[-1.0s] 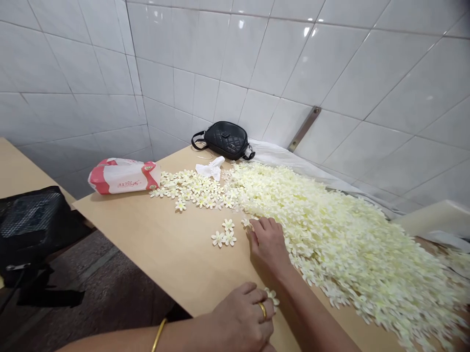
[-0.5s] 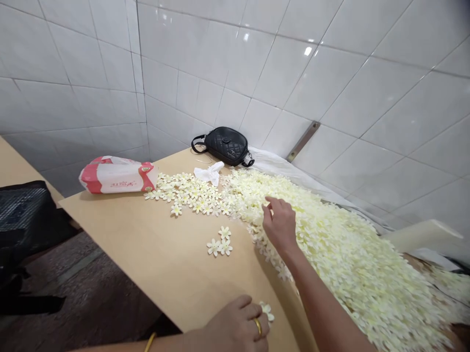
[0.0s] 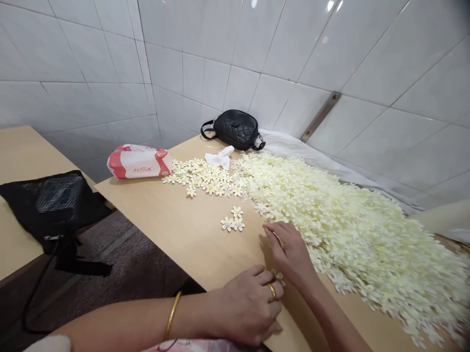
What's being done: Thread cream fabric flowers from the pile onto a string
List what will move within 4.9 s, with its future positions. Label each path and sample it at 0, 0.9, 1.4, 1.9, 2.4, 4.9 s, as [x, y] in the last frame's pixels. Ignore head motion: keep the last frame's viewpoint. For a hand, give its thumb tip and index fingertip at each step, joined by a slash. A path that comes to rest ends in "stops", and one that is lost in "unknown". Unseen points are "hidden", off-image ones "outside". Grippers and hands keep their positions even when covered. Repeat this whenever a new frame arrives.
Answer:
crumpled white tissue: [220, 158] [220, 158] [220, 158] [220, 158] [220, 158] [260, 138]
small stack of cream fabric flowers: [278, 279] [278, 279] [282, 278] [275, 270] [276, 271] hidden
left hand: [283, 335]/[274, 311] [278, 293]/[284, 294] [282, 300]/[295, 293] [277, 276]/[279, 277] [277, 282]/[277, 286] [247, 140]/[252, 141]
right hand: [269, 233]/[262, 233] [317, 292]/[306, 286] [305, 298]/[291, 281] [305, 298]/[292, 284] [310, 295]/[301, 288] unknown

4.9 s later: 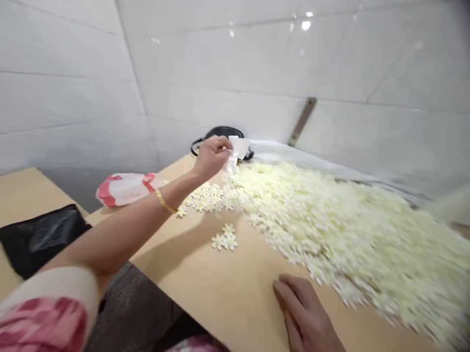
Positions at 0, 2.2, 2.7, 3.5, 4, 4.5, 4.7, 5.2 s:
crumpled white tissue: [236, 153] [193, 236] [216, 185] [217, 172] stops
small stack of cream fabric flowers: hidden hidden hidden [286, 312] [287, 315] [283, 313] [280, 305] [279, 298]
left hand: [224, 157]/[230, 157] [185, 224]/[187, 234] [202, 180]/[212, 184] [243, 265]/[248, 265] [272, 339]/[297, 337] [273, 338]/outside [273, 347]/[288, 350] [285, 345]/[297, 336]

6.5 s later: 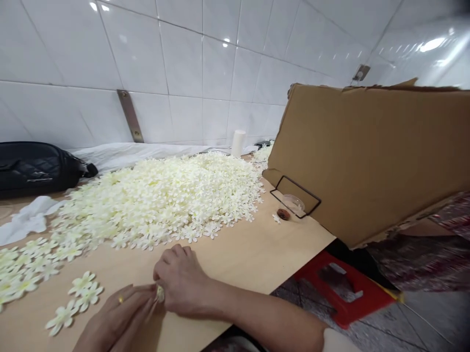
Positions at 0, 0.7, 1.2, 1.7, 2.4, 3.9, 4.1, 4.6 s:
small stack of cream fabric flowers: [159, 292] [152, 237] [147, 238] [146, 237] [135, 239] [149, 239] [149, 240] [153, 239]
left hand: [136, 311]/[153, 292] [151, 237]/[148, 240] [145, 243]/[147, 249] [145, 242]/[152, 239] [139, 246]/[142, 236] [142, 239]/[147, 250] [143, 239]/[148, 251] [146, 240]/[151, 238]
right hand: [162, 290]/[159, 282] [156, 230]/[154, 228] [152, 240]/[150, 231] [153, 239]/[151, 228] [146, 239]/[135, 236] [150, 241]/[145, 242] [150, 241]/[147, 249] [156, 231]/[171, 245]

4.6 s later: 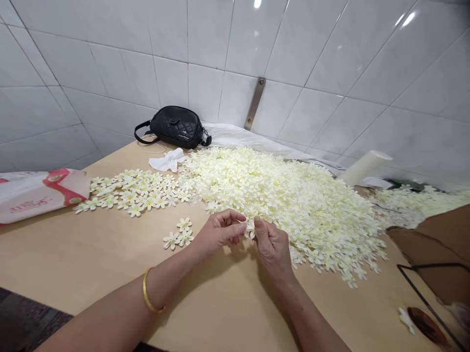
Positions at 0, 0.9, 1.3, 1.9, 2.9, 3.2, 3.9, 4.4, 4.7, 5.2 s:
small stack of cream fabric flowers: [250, 228] [242, 232] [235, 225] [240, 224] [234, 217] [237, 222] [238, 222] [243, 225] [237, 217] [239, 222]
cream fabric flower: hidden hidden hidden hidden [259, 221] [297, 210] hidden hidden hidden hidden
left hand: [248, 226]/[247, 224] [248, 227]/[237, 228] [239, 219]/[230, 225] [242, 223]/[238, 226] [234, 218]/[227, 216] [237, 221]/[230, 219] [236, 219]/[229, 217] [243, 225]/[234, 222] [240, 222]/[233, 215] [245, 234]/[237, 219]
right hand: [256, 222]/[262, 244] [246, 228]/[245, 233] [241, 231]/[242, 227] [249, 228]/[242, 234] [260, 222]/[259, 226] [302, 211]/[295, 214] [310, 209]/[306, 203] [278, 217]/[269, 218] [242, 231]/[238, 226] [246, 235]/[243, 232]

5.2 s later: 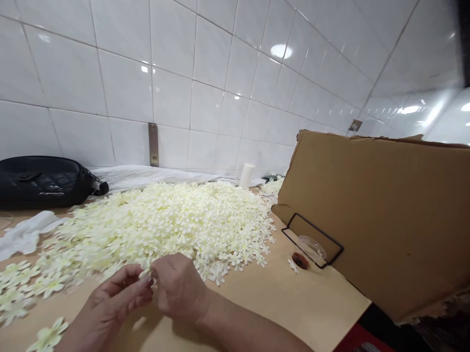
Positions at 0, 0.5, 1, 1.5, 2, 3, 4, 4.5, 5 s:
small stack of cream fabric flowers: [147, 275] [154, 267] [139, 277] [137, 275] [135, 274] [141, 277] [140, 282] stops
cream fabric flower: hidden hidden [164, 260] [173, 208] hidden hidden hidden hidden hidden
left hand: [153, 286]/[144, 273] [145, 273]/[138, 280] [136, 275]/[129, 279] [137, 273]/[128, 283] [135, 273]/[128, 282] [140, 276]/[134, 279] [141, 276]/[138, 280] [144, 273]/[141, 287] [140, 273]/[140, 289]
right hand: [160, 286]/[155, 285] [163, 261]/[162, 268] [165, 254]/[167, 263] [176, 205]/[176, 209] [156, 249]/[155, 247] [191, 221]/[195, 221] [153, 269]/[150, 268] [159, 280]/[149, 288] [155, 283]/[148, 292]

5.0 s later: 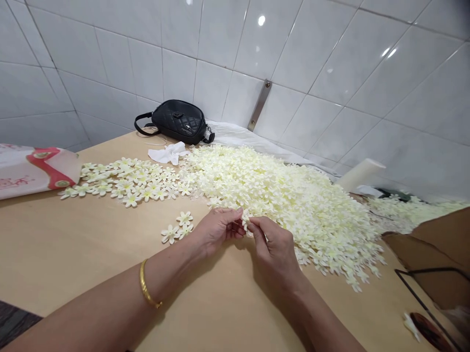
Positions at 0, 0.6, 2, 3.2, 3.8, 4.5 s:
right hand: [254, 227]/[246, 230] [257, 222]/[253, 229] [256, 222]/[249, 223] [326, 218]/[319, 220] [254, 220]/[248, 219] [256, 223]/[249, 223]

